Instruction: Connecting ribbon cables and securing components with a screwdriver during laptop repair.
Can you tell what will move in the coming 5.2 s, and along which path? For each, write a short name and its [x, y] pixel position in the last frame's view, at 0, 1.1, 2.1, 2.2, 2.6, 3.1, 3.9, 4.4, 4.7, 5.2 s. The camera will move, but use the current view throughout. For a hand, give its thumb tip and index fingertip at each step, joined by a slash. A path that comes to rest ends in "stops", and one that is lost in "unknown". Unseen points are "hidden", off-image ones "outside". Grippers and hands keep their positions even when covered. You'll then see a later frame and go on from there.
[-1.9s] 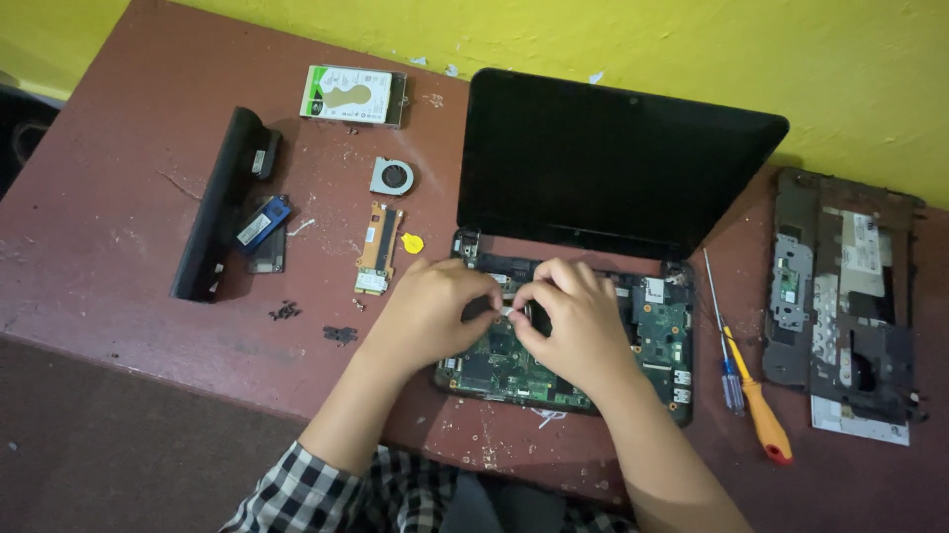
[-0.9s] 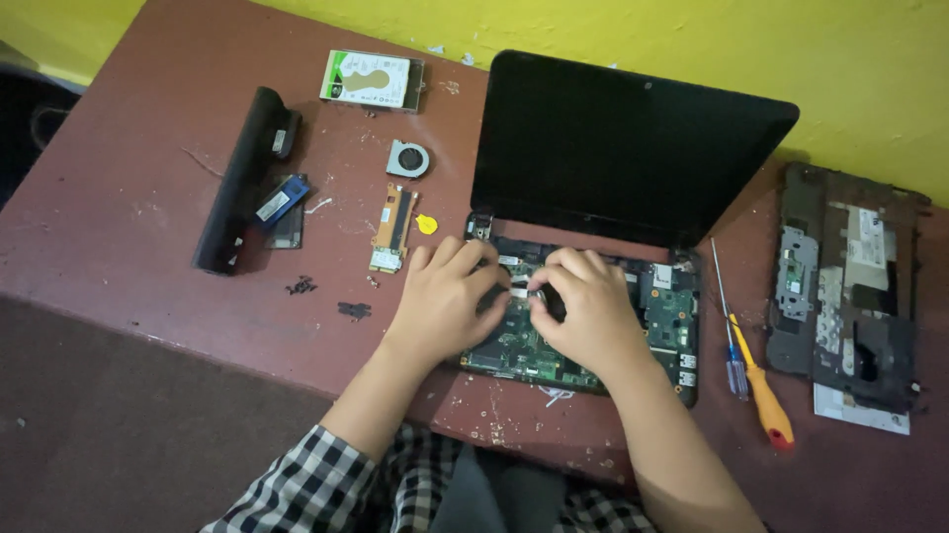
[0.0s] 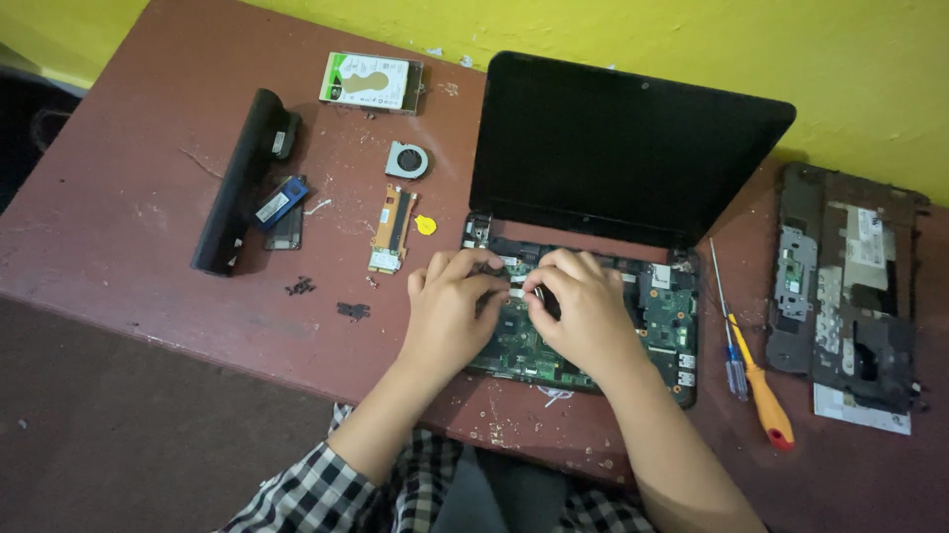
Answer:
left hand: [501, 298]/[503, 293] [500, 298]/[500, 290] [503, 300]/[505, 292] [504, 300]/[506, 291] [502, 298]/[504, 294] [501, 301]/[502, 293] [504, 281]/[505, 279] [504, 274]/[501, 281] [502, 274]/[500, 280] [508, 283]/[501, 279]

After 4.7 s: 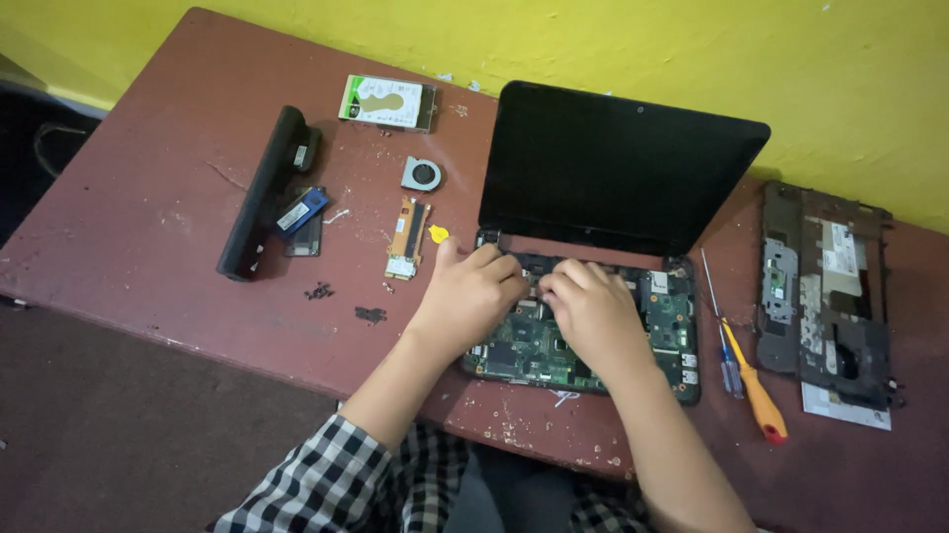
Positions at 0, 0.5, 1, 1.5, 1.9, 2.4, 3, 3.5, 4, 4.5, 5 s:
left hand: [515, 280]/[512, 286] [520, 289]/[514, 285] [514, 282]/[517, 286] [521, 280]/[518, 286] [519, 281]/[518, 285] [520, 287]/[519, 281] [512, 294]/[510, 285] [508, 298]/[509, 293] [506, 303]/[515, 301] [508, 299]/[515, 288] [509, 292]/[510, 286]

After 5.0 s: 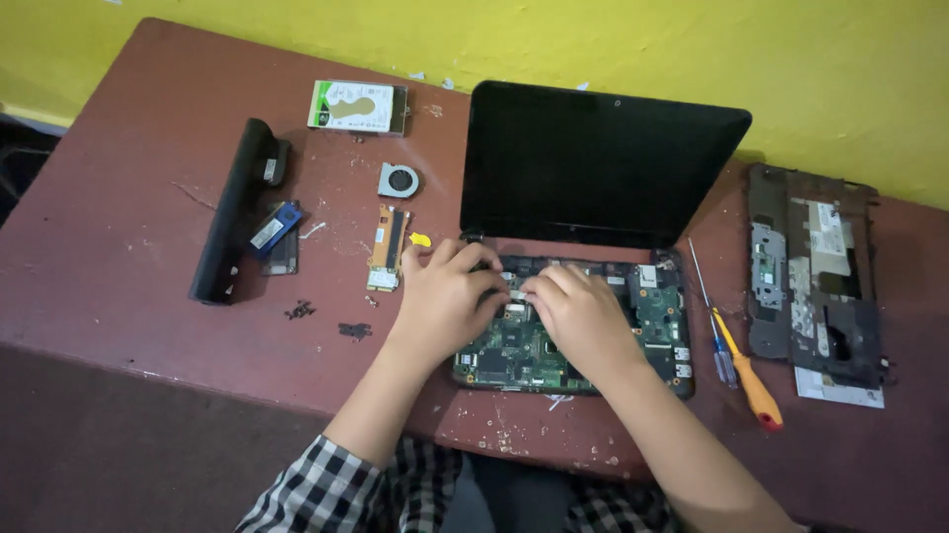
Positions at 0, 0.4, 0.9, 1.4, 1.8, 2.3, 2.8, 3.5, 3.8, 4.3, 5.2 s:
left hand: [495, 297]/[495, 291] [496, 296]/[500, 289] [502, 293]/[501, 291] [498, 291]/[498, 290] [504, 337]/[503, 318] [533, 411]/[524, 335] [526, 414]/[520, 342] [415, 179]/[374, 115] [411, 103]/[336, 60] [426, 110]/[342, 63] [395, 194]/[409, 161]
right hand: [530, 297]/[528, 291] [532, 297]/[526, 295] [531, 292]/[530, 289] [534, 294]/[532, 289] [731, 388]/[732, 377] [718, 406]/[737, 381] [715, 414]/[740, 380] [715, 402]/[744, 369] [723, 391]/[745, 360] [717, 392]/[742, 364] [720, 392]/[766, 359]

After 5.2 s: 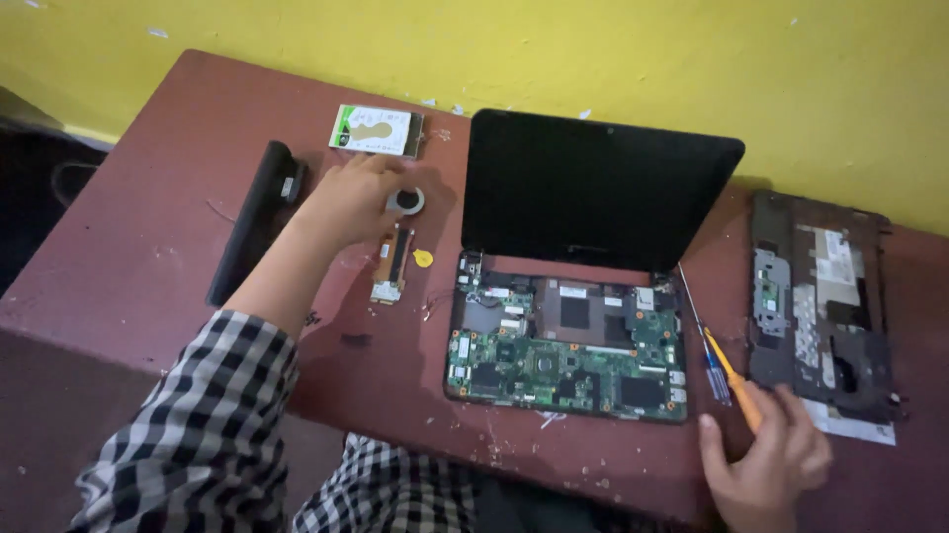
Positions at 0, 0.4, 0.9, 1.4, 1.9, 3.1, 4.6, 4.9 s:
silver and black cooling fan: [406, 200] [401, 195] [440, 270] [480, 312] stops
left hand: [395, 214]/[410, 184] [397, 217]/[393, 190] [436, 299]/[432, 267] [473, 320]/[466, 318] [470, 327]/[473, 309] [466, 340]/[464, 331] [465, 349]/[464, 337] [467, 350]/[464, 332]
right hand: [709, 420]/[755, 388] [494, 325]/[483, 294] [490, 307]/[490, 298] [527, 311]/[531, 306] [527, 307]/[528, 308] [528, 310]/[529, 308] [524, 312]/[524, 307] [509, 327]/[512, 327]

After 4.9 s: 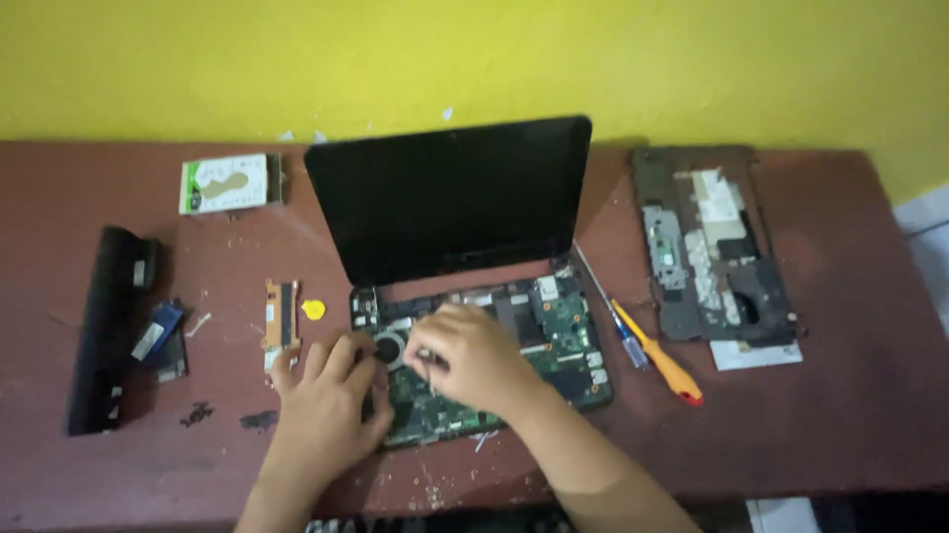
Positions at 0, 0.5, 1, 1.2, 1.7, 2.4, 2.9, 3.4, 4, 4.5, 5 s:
left hand: [379, 396]/[372, 377] [404, 407]/[379, 356] [426, 481]/[408, 364] [425, 462]/[406, 368] [422, 447]/[398, 368] [423, 436]/[404, 366] stops
right hand: [414, 361]/[414, 362] [679, 371]/[629, 375] [571, 396]/[581, 383] [553, 418]/[562, 379] [555, 423]/[566, 391] [491, 392]/[488, 383] [441, 357]/[441, 357] [439, 355]/[440, 352] [438, 356]/[434, 354] [440, 356]/[437, 351] [445, 357]/[444, 352]

